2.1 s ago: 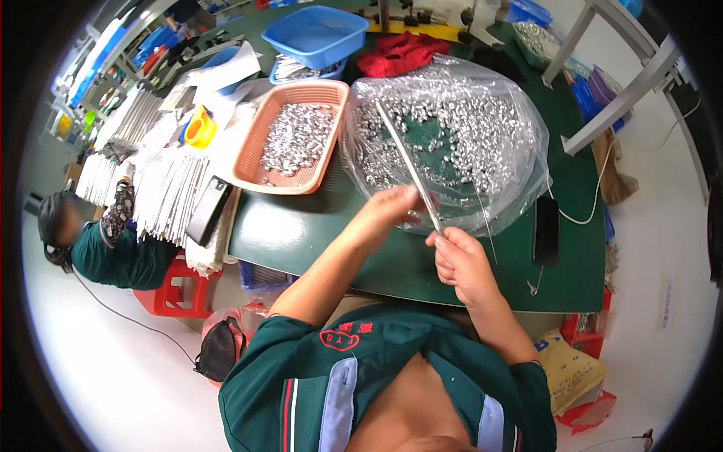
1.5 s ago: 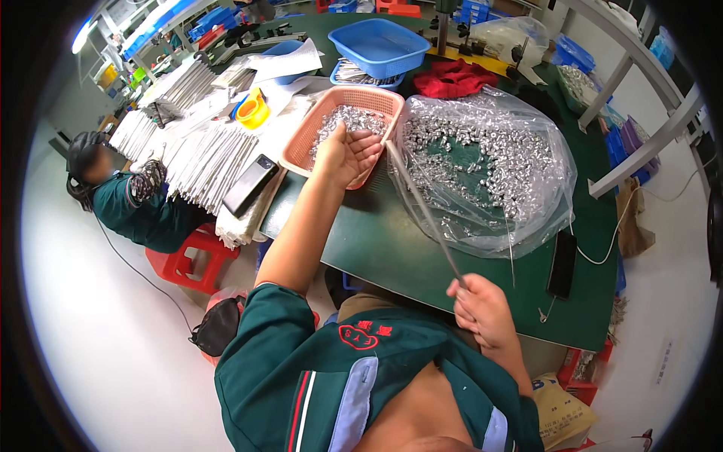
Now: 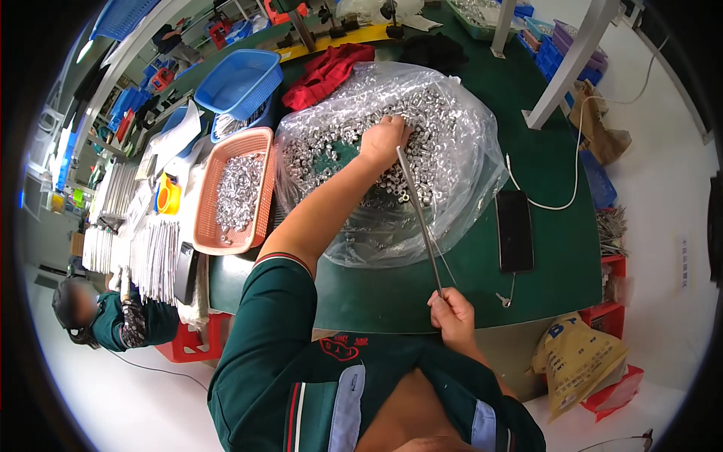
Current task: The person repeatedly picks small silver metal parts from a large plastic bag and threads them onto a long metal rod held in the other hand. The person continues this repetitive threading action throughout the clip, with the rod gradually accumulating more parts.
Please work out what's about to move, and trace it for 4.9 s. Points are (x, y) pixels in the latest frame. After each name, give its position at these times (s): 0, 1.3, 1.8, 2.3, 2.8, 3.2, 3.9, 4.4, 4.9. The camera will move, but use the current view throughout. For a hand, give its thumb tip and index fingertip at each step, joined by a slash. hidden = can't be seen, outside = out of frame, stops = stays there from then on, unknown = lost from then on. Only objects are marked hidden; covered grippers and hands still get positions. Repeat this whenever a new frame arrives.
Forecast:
long metal rod: (423, 221) (413, 218) (405, 219) (394, 226) (392, 230) (395, 233) (397, 230) (400, 236) (398, 236)
handful of small silver metal parts: hidden (354, 187) (353, 186) (340, 198) (334, 199) (334, 201) (338, 202) (339, 196) (341, 203)
left hand: (412, 130)/(398, 128) (351, 166)/(358, 168) (349, 169)/(355, 168) (337, 175)/(343, 175) (334, 178)/(335, 175) (339, 182)/(339, 173) (338, 177)/(352, 169) (334, 174)/(351, 171) (341, 178)/(354, 175)
right hand: (436, 300)/(431, 304) (436, 285)/(435, 294) (436, 283)/(433, 293) (427, 289)/(424, 297) (425, 291)/(422, 299) (428, 296)/(426, 306) stops

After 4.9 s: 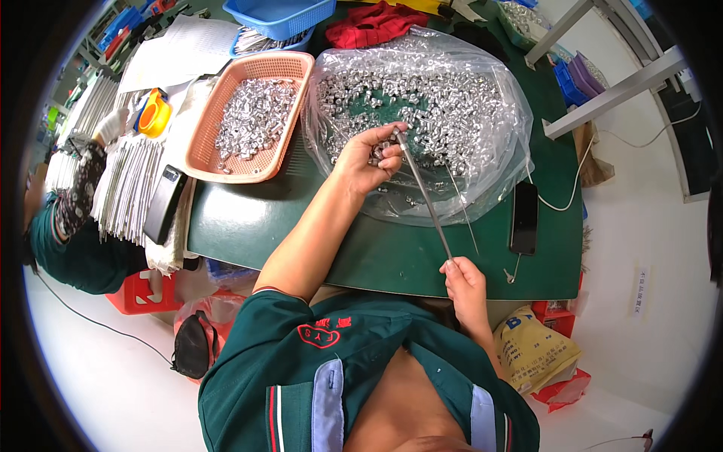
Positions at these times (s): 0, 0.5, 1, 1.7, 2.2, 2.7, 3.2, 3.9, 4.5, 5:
left hand: (389, 125)/(401, 127) (390, 124)/(403, 132) (391, 129)/(401, 129) (388, 127)/(405, 135) (389, 126)/(406, 138) (395, 133)/(408, 149) (404, 138)/(413, 155) (383, 124)/(396, 133) (389, 128)/(397, 138) (387, 120)/(411, 144)

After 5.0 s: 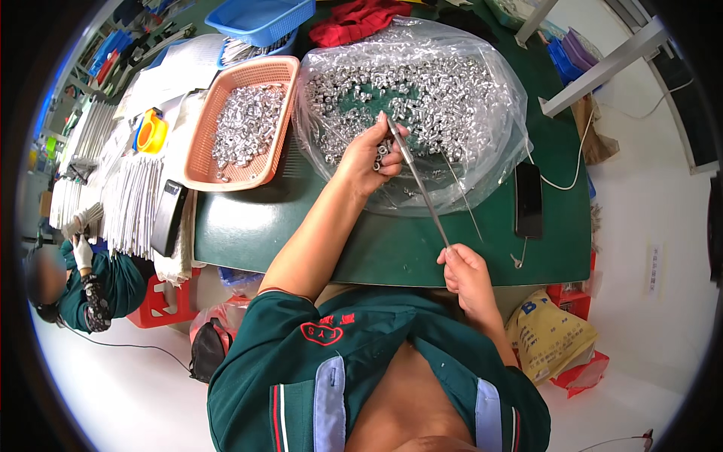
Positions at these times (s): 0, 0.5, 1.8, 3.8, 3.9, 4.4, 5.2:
handful of small silver metal parts: (382, 154) (363, 133) (376, 143) (373, 145) (372, 146) stops
left hand: (377, 114)/(403, 135) (348, 117)/(369, 115) (376, 119)/(385, 127) (375, 119)/(392, 122) (374, 118)/(392, 121) (376, 117)/(397, 123) (382, 121)/(392, 123)

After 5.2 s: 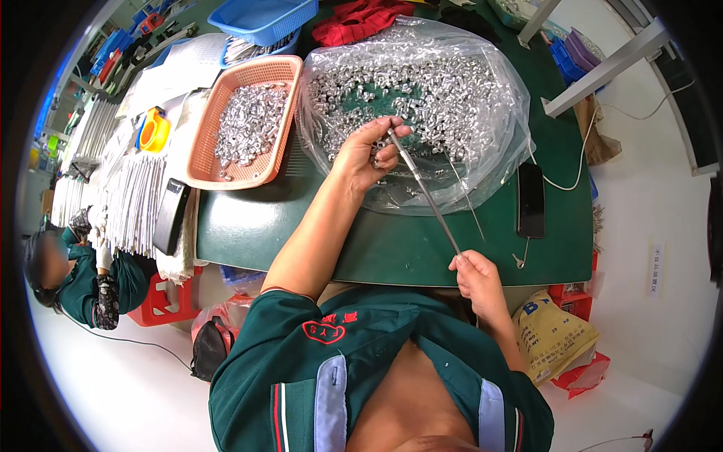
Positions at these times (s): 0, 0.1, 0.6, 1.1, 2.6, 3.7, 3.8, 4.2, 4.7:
left hand: (385, 120)/(395, 122) (386, 122)/(395, 125) (386, 120)/(396, 131) (388, 116)/(401, 131) (400, 127)/(405, 137) (374, 125)/(386, 123) (374, 126)/(387, 124) (381, 131)/(392, 129) (382, 130)/(392, 131)

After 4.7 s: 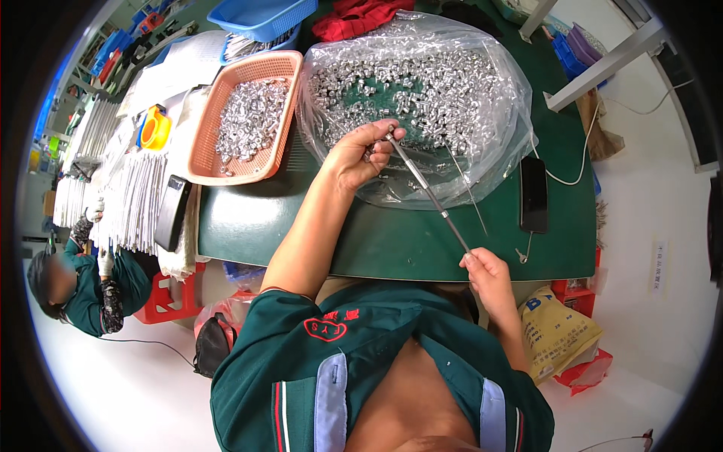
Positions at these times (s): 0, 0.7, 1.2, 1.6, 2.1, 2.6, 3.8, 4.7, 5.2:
long metal rod: (432, 195) (425, 193) (425, 187) (431, 192) (432, 197) (437, 199) (443, 177) (426, 195) (423, 198)
left hand: (383, 124)/(393, 125) (378, 119)/(391, 124) (371, 116)/(389, 120) (370, 114)/(389, 120) (386, 128)/(399, 131) (389, 131)/(396, 144) (368, 117)/(396, 130) (372, 125)/(382, 112) (378, 128)/(385, 114)
right hand: (469, 258)/(465, 267) (460, 255)/(453, 268) (461, 253)/(455, 266) (465, 256)/(459, 267) (468, 256)/(463, 266) (477, 255)/(474, 261) (467, 237)/(460, 250) (463, 258)/(458, 270) (461, 260)/(455, 271)

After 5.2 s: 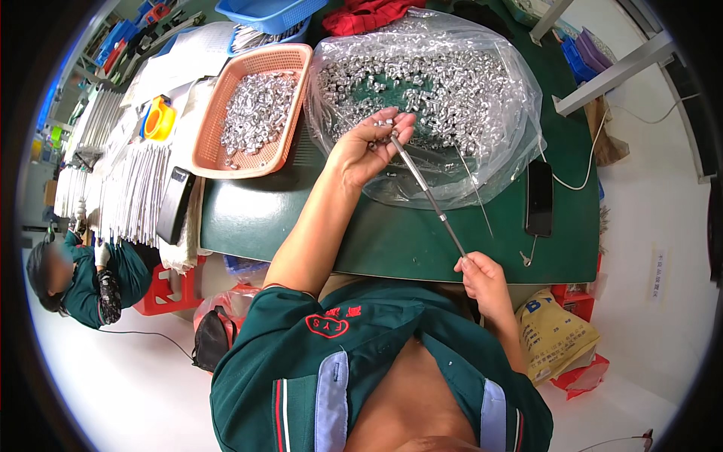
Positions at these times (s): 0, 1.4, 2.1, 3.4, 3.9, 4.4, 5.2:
long metal rod: (430, 198) (439, 197) (434, 199) (436, 196) (434, 198) (427, 181) (441, 170)
handful of small silver metal parts: (380, 136) (389, 144) (387, 147) (390, 149) (394, 151) (400, 153) (380, 128)
left hand: (388, 126)/(395, 112) (394, 124)/(406, 117) (392, 122)/(406, 122) (397, 123)/(412, 123) (395, 121)/(404, 128) (396, 119)/(413, 127) (361, 108)/(387, 109)
right hand: (466, 261)/(459, 272) (471, 258)/(465, 269) (469, 261)/(463, 272) (469, 260)/(462, 270) (466, 259)/(460, 272) (453, 244)/(446, 256) (467, 241)/(459, 253)

